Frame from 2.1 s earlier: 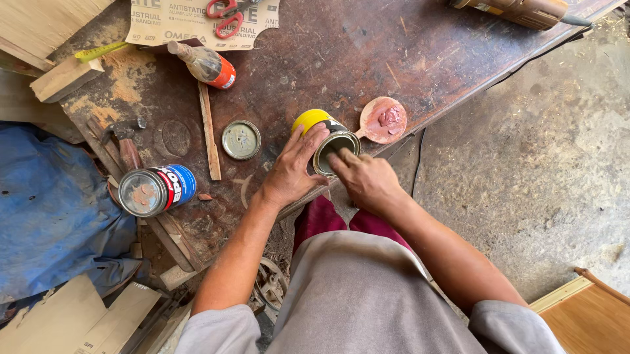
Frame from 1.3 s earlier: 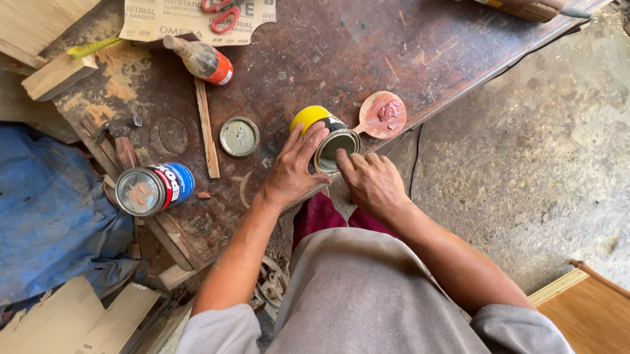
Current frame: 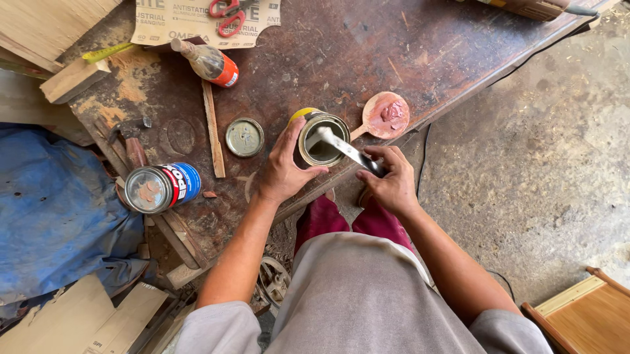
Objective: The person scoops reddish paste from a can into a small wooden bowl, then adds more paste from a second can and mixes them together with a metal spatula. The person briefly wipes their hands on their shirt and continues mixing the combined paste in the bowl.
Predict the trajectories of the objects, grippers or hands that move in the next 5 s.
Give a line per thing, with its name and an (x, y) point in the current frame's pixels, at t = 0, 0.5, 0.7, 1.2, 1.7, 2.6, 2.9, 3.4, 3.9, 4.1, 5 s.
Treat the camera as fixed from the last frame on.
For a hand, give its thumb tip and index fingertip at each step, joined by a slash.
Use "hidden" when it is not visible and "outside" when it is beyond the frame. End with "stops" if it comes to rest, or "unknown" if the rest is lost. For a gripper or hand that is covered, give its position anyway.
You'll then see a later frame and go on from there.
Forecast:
yellow and black epoxy can: (320, 137) (313, 137) (304, 135) (293, 131) (293, 131) (293, 131) (293, 131) (306, 124) (218, 124) (175, 130) (165, 128)
round metal can lid: (244, 138) (244, 138) (244, 138) (244, 138) (248, 136) (234, 137) (272, 129) (304, 121) (202, 122) (152, 123) (144, 127)
metal spatula: (351, 151) (342, 149) (339, 142) (326, 137) (332, 136) (324, 146) (366, 141) (413, 134) (407, 135) (409, 131) (402, 131)
left hand: (330, 173)/(300, 117) (322, 172)/(289, 115) (318, 167)/(282, 113) (269, 158)/(247, 116) (271, 149)/(239, 114) (253, 146)/(219, 123) (290, 154)/(258, 136) (319, 157)/(315, 105) (224, 136)/(198, 100) (180, 126)/(134, 97) (353, 135)/(355, 139)
right hand: (359, 174)/(367, 151) (362, 170)/(363, 141) (357, 157)/(350, 139) (347, 154)/(342, 127) (347, 155)/(338, 140) (347, 158)/(339, 141) (381, 162)/(375, 145) (428, 156)/(421, 132) (424, 156)/(415, 134) (430, 157)/(414, 131) (415, 149)/(407, 134)

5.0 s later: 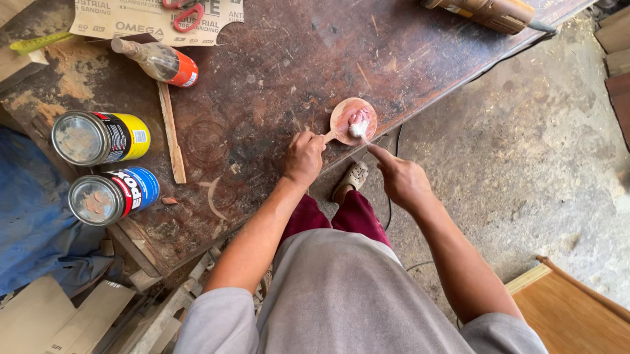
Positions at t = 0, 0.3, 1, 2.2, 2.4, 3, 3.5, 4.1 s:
metal spatula: (367, 143) (370, 142) (376, 136) (554, 351) outside outside outside outside
small wooden bowl with handle: (352, 122) (353, 125) (355, 122) (535, 292) (555, 340) outside outside outside
left hand: (319, 144)/(321, 148) (321, 145)/(322, 148) (326, 146)/(323, 139) (510, 306)/(509, 290) (535, 349)/(538, 333) outside outside outside
right hand: (380, 161)/(372, 146) (396, 161)/(375, 145) (393, 160)/(381, 137) outside outside outside outside outside

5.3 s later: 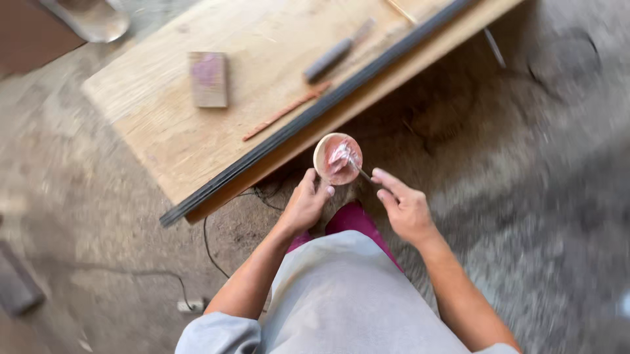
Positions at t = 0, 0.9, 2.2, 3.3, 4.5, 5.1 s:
metal spatula: (365, 175) (212, 137) (194, 105) (193, 113) (184, 110) (195, 109)
small wooden bowl with handle: (338, 159) (192, 143) (184, 115) (191, 117) stops
left hand: (329, 181)/(324, 171) (202, 166)/(204, 164) (180, 144)/(181, 146) (186, 147)/(191, 148) stops
right hand: (382, 185)/(379, 165) (228, 138)/(219, 130) (216, 114)/(189, 102) (219, 117)/(201, 115) (203, 118)/(180, 115) (212, 114)/(199, 108)

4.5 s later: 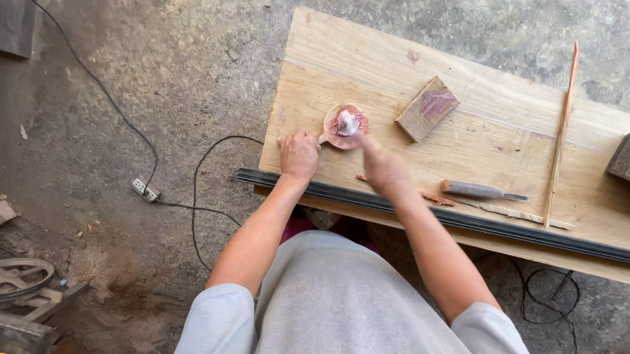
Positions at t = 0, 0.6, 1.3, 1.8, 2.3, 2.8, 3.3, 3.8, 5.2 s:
metal spatula: (358, 135) (361, 135) (355, 142) (353, 143) (365, 132) (378, 138) (354, 144) (372, 127) (363, 140)
right hand: (364, 155)/(352, 136) (370, 154)/(364, 136) (369, 156)/(360, 133) (369, 162)/(362, 141) (379, 160)/(374, 141) (383, 162)/(380, 144) (371, 162)/(365, 144) (378, 148)/(368, 133) (375, 156)/(367, 134)

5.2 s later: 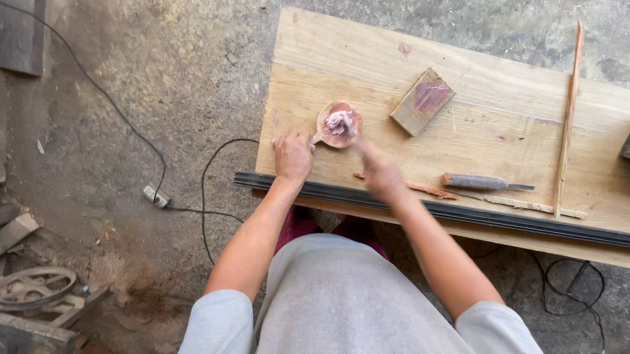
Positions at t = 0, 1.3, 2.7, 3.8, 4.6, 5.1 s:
metal spatula: (354, 141) (348, 135) (370, 130) (347, 140) (361, 141) (378, 140)
right hand: (368, 156)/(358, 134) (371, 147)/(363, 135) (367, 155)/(364, 134) (366, 156)/(360, 139) (382, 159)/(371, 135) (392, 160)/(385, 140)

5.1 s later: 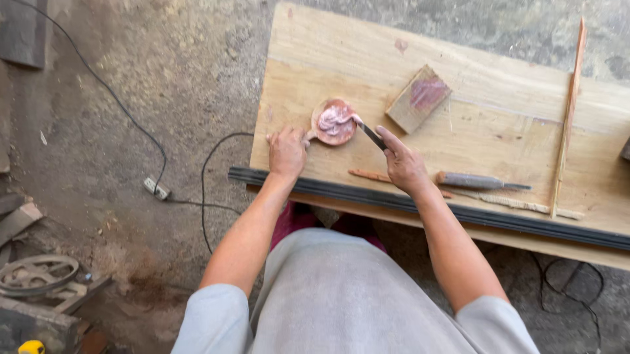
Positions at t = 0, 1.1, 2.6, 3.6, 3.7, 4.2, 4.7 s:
metal spatula: (372, 136) (359, 125) (338, 142) (346, 118) (335, 133) (359, 111) (343, 129)
right hand: (386, 156)/(379, 135) (368, 140)/(364, 124) (356, 156)/(347, 129) (370, 140)/(354, 124) (367, 146)/(346, 130) (371, 142)/(358, 127) (368, 134)/(346, 118)

